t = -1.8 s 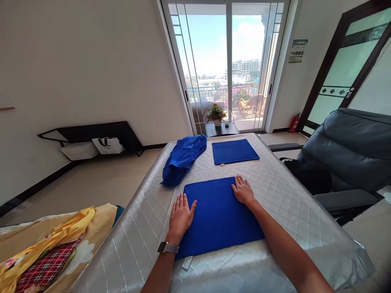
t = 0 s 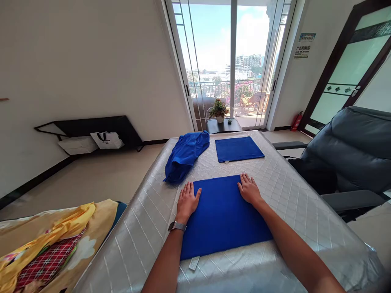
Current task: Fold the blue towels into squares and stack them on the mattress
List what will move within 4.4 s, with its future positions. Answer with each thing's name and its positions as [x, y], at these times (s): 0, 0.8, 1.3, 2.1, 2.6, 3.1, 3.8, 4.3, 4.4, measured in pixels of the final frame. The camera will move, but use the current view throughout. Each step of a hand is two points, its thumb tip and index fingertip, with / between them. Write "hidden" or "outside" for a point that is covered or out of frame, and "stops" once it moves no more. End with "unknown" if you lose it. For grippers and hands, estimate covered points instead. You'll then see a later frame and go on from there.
left hand: [200, 190]/[191, 183] [245, 190]/[240, 180] [207, 190]/[198, 182] [204, 191]/[195, 183] [205, 189]/[194, 182] [235, 190]/[230, 181] [198, 197]/[188, 189] [213, 201]/[208, 191] [233, 208]/[227, 195]

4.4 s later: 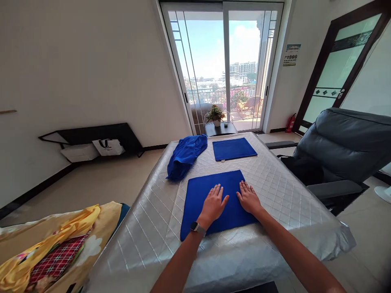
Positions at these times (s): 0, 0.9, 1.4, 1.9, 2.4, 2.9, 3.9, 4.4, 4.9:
folded blue towel: [219, 202] [219, 202] [219, 202] [219, 202] [219, 202] [216, 202] [222, 194] [239, 200] [227, 122]
left hand: [227, 197]/[223, 187] [203, 211]/[193, 200] [207, 209]/[198, 199] [232, 216]/[228, 201] [194, 230]/[189, 218] [188, 239]/[191, 236] [176, 232]/[183, 221] [168, 202]/[175, 186] [199, 109]/[197, 110]
right hand: [237, 193]/[240, 183] [240, 198]/[241, 188] [241, 206]/[244, 194] [241, 206]/[243, 194] [242, 208]/[238, 199] [256, 221]/[252, 222] [269, 203]/[259, 193] [299, 179]/[289, 166] [254, 101]/[254, 102]

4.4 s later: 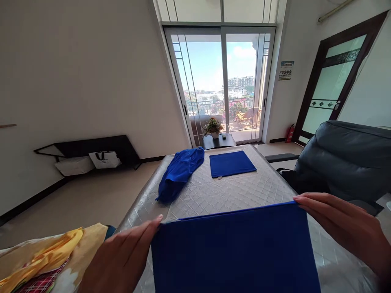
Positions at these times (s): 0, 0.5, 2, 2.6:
folded blue towel: [232, 252] [223, 138] [231, 163] [231, 164]
left hand: [143, 248]/[156, 223] [192, 126]/[191, 127] [218, 179]/[218, 177] [186, 176]/[184, 173]
right hand: [309, 218]/[296, 200] [251, 117]/[251, 117] [252, 169]/[251, 168] [237, 176]/[235, 171]

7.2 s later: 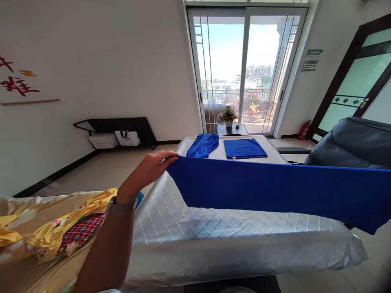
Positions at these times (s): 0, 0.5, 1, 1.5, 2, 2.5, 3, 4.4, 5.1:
long blue towel: [278, 189] [271, 186] [258, 230] [239, 205] [233, 205] [231, 204] [229, 203] [232, 206] [233, 202]
left hand: [178, 159]/[180, 156] [147, 151]/[149, 149] [171, 176]/[172, 176] [184, 182]/[183, 182] [181, 179]/[182, 179] [181, 177]/[182, 176] [179, 177]/[181, 174] [189, 181]/[187, 175] [178, 178]/[179, 178]

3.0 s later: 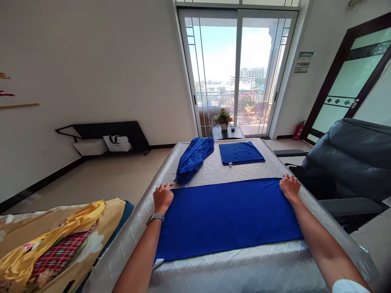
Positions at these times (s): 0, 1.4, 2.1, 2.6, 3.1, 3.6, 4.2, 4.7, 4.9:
left hand: [170, 190]/[173, 186] [183, 193]/[180, 186] [170, 190]/[172, 190] [170, 187]/[171, 187] [185, 190]/[184, 184] [183, 193]/[181, 185] [184, 192]/[181, 185] [203, 187]/[200, 186] [217, 189]/[216, 185]
right hand: [283, 178]/[284, 177] [275, 183]/[279, 177] [281, 178]/[280, 179] [281, 176]/[281, 178] [227, 186]/[225, 180] [233, 190]/[233, 181] [272, 183]/[275, 176] [234, 186]/[233, 178] [220, 191]/[220, 183]

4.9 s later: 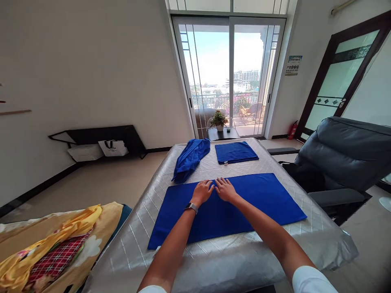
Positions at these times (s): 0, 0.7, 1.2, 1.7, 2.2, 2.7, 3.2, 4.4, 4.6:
left hand: [213, 186]/[212, 182] [181, 193]/[179, 186] [178, 221]/[179, 209] [174, 241]/[175, 226] [173, 241]/[174, 225] [162, 250]/[153, 239] [191, 204]/[191, 194] [184, 195]/[181, 187] [183, 195]/[180, 187]
right hand: [215, 187]/[215, 180] [267, 178]/[270, 173] [263, 184]/[264, 177] [207, 220]/[210, 204] [280, 207]/[284, 197] [285, 209]/[289, 198] [244, 197]/[246, 187] [263, 177]/[266, 171] [263, 177]/[266, 171]

